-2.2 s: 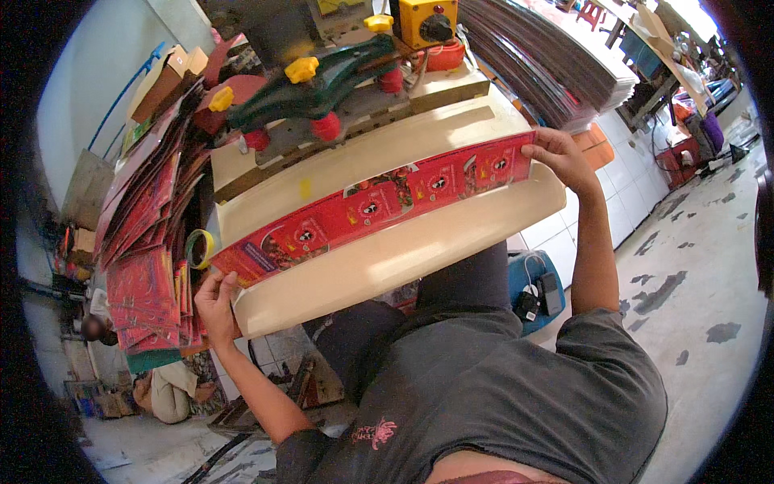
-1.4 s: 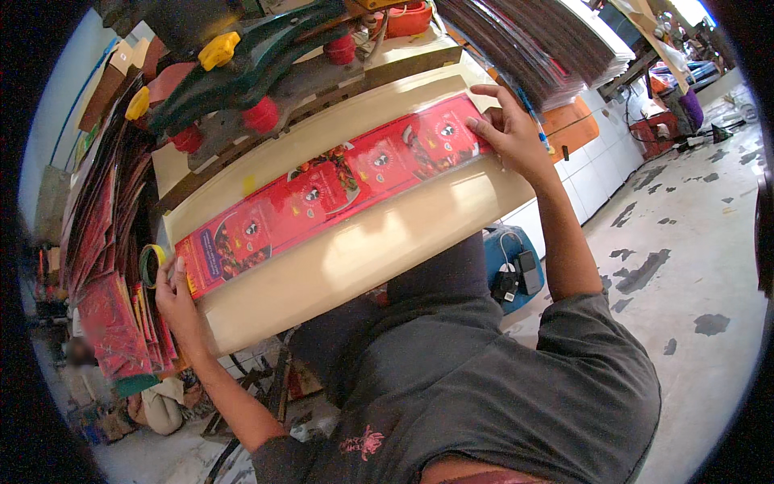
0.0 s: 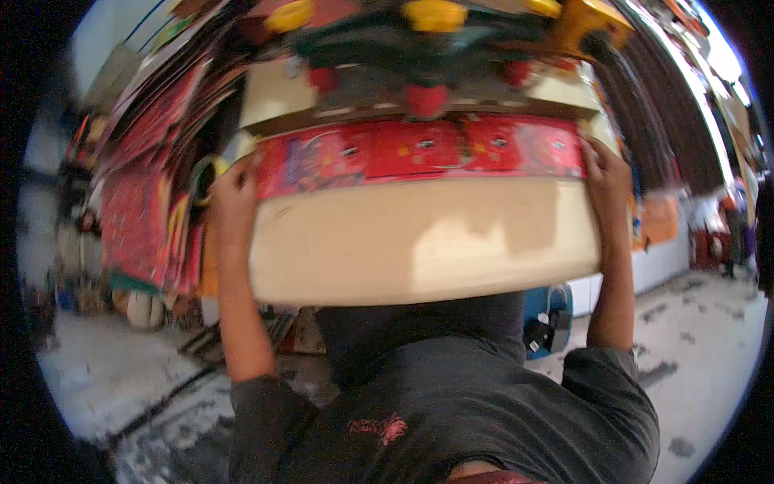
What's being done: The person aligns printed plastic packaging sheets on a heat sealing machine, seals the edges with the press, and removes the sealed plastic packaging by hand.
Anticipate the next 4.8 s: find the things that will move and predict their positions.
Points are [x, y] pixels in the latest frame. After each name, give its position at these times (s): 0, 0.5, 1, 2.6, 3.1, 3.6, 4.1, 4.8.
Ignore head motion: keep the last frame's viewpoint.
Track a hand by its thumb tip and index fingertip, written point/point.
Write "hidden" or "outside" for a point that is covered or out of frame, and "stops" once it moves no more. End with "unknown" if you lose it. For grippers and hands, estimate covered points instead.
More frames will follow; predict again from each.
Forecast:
long red printed plastic packaging sheet: [421, 150] [419, 144] [420, 144] [437, 143] [424, 147] stops
left hand: [255, 160]/[251, 157] [258, 159]/[255, 153] [259, 157]/[258, 150] [252, 157]/[250, 150] [260, 155]/[256, 149] [260, 155]/[256, 152] [256, 158]/[253, 151] [264, 215]/[258, 197]
right hand: [583, 142]/[583, 134] [583, 138]/[587, 133] [585, 141]/[588, 136] [576, 142]/[576, 134] [584, 141]/[585, 133] [580, 139]/[583, 132] [579, 141]/[578, 131] [585, 169]/[584, 156]

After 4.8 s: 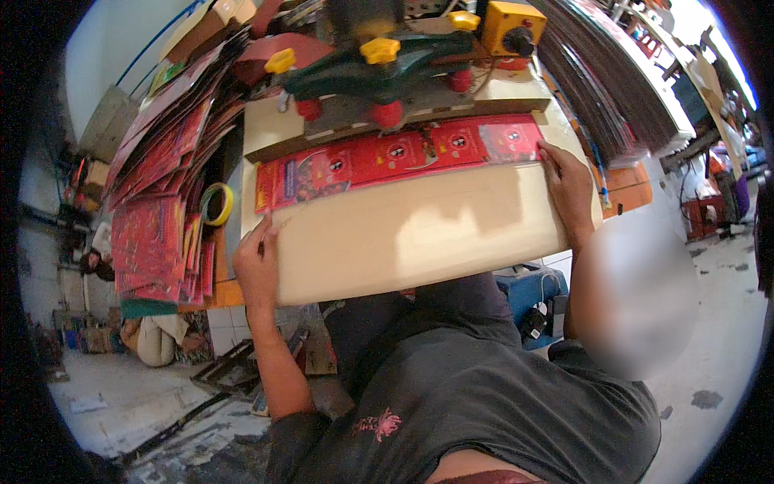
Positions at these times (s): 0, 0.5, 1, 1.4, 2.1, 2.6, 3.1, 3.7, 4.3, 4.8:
left hand: [270, 229]/[264, 215] [278, 228]/[273, 214] [274, 227]/[268, 213] [274, 227]/[268, 212] [273, 230]/[268, 212] [274, 228]/[269, 214] [274, 228]/[267, 212] [273, 229]/[268, 215] [255, 197]/[248, 188] [258, 182]/[255, 176]
right hand: [546, 155]/[544, 144] [536, 177]/[535, 160] [534, 177]/[533, 162] [534, 177]/[534, 161] [534, 177]/[534, 162] [534, 175]/[533, 161] [535, 175]/[534, 161] [535, 176]/[535, 161] [540, 139]/[544, 133] [538, 131]/[537, 126]

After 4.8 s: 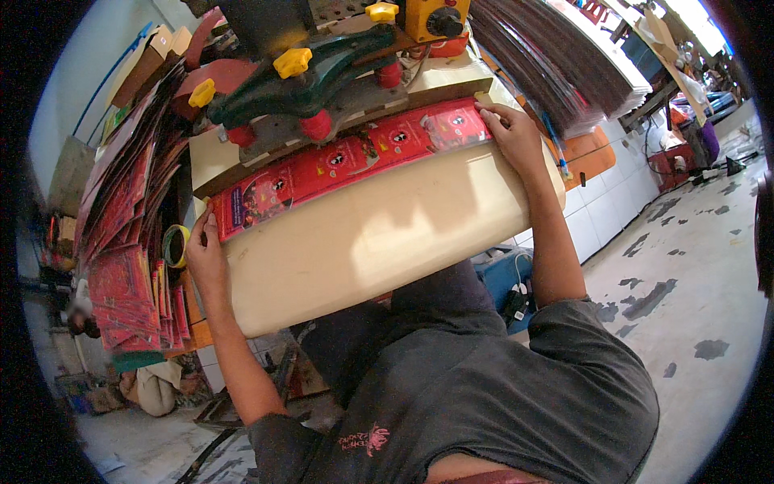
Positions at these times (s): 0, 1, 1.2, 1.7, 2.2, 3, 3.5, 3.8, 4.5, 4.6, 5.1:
long red printed plastic packaging sheet: [346, 160] [347, 160] [346, 160] [339, 174] [335, 194] [300, 283] [313, 281] [315, 269] [328, 268] [317, 274] [285, 269]
left hand: [211, 215]/[209, 209] [213, 215]/[208, 210] [212, 215]/[207, 209] [197, 225]/[193, 213] [193, 248]/[172, 237] [203, 342]/[170, 335] [205, 347]/[179, 342] [207, 358]/[182, 357] [198, 365]/[182, 346] [185, 368]/[172, 351] [160, 373]/[151, 362]
right hand: [485, 113]/[484, 107] [489, 113]/[489, 106] [491, 114]/[491, 106] [503, 108]/[501, 121] [513, 100]/[516, 126] [171, 293]/[151, 263] [164, 301]/[158, 287] [145, 216]/[150, 203] [366, 321]/[353, 301] [435, 255]/[424, 240] [649, 124]/[655, 124]

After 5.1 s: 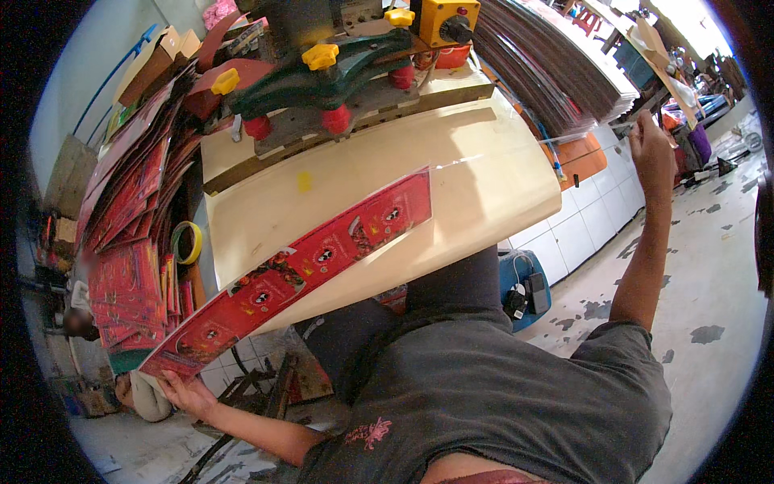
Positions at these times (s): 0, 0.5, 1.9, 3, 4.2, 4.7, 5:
long red printed plastic packaging sheet: [290, 271] [288, 276] [290, 259] [364, 244] [321, 258] [387, 216] [380, 206]
left hand: [163, 373]/[153, 361] [162, 384]/[149, 369] [188, 376]/[182, 361] [215, 346]/[212, 340] [164, 312]/[164, 298] [214, 291]/[208, 285] [187, 289]/[186, 284]
right hand: [636, 127]/[641, 127] [418, 210]/[430, 184] [436, 210]/[427, 186] [436, 228]/[435, 234] [474, 183]/[467, 189] [541, 164]/[530, 149] [539, 153]/[535, 146]

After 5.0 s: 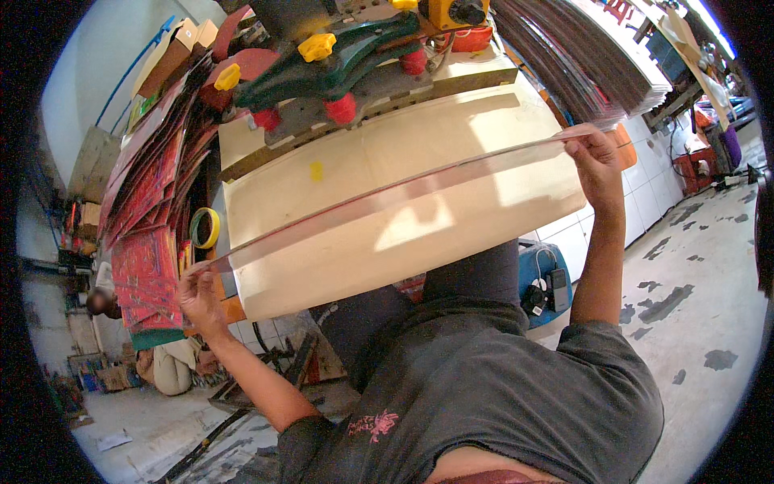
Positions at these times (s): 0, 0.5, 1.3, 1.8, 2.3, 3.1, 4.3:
long red printed plastic packaging sheet: [393, 196] [391, 200] [388, 204] [380, 158] [373, 153] stops
left hand: [204, 272]/[203, 267] [208, 273]/[205, 267] [222, 254]/[225, 258] [238, 202]/[233, 195] [237, 203]/[233, 202] [241, 201]/[237, 201] [246, 194]/[243, 190]
right hand: [565, 145]/[561, 137] [563, 147]/[557, 142] [547, 153]/[538, 148] [509, 109]/[506, 98] [505, 110]/[504, 107] [511, 110]/[510, 101] [513, 107]/[515, 99]

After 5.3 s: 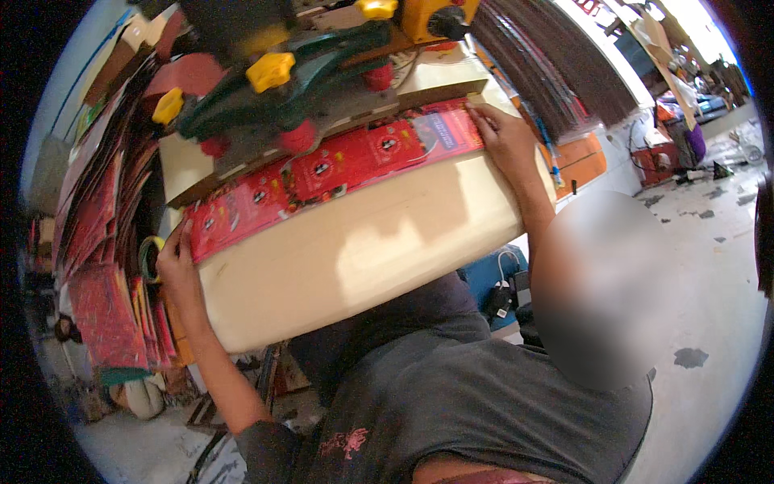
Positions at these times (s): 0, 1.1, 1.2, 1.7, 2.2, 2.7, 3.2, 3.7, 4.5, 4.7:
long red printed plastic packaging sheet: [329, 167] [312, 176] [314, 177] [319, 171] [321, 172] [321, 172] [321, 170] stops
left hand: [185, 227]/[183, 223] [218, 278]/[207, 262] [219, 280]/[208, 264] [219, 281]/[209, 263] [218, 280]/[208, 262] [219, 281]/[209, 263] [219, 280]/[210, 263] [207, 281]/[189, 262] [190, 221]/[186, 214] [189, 223]/[185, 215]
right hand: [472, 114]/[471, 107] [481, 170]/[480, 153] [483, 169]/[481, 155] [484, 169]/[480, 157] [484, 168]/[480, 157] [484, 170]/[480, 157] [484, 169]/[480, 156] [486, 168]/[483, 152] [469, 109]/[469, 101] [468, 108]/[468, 101]

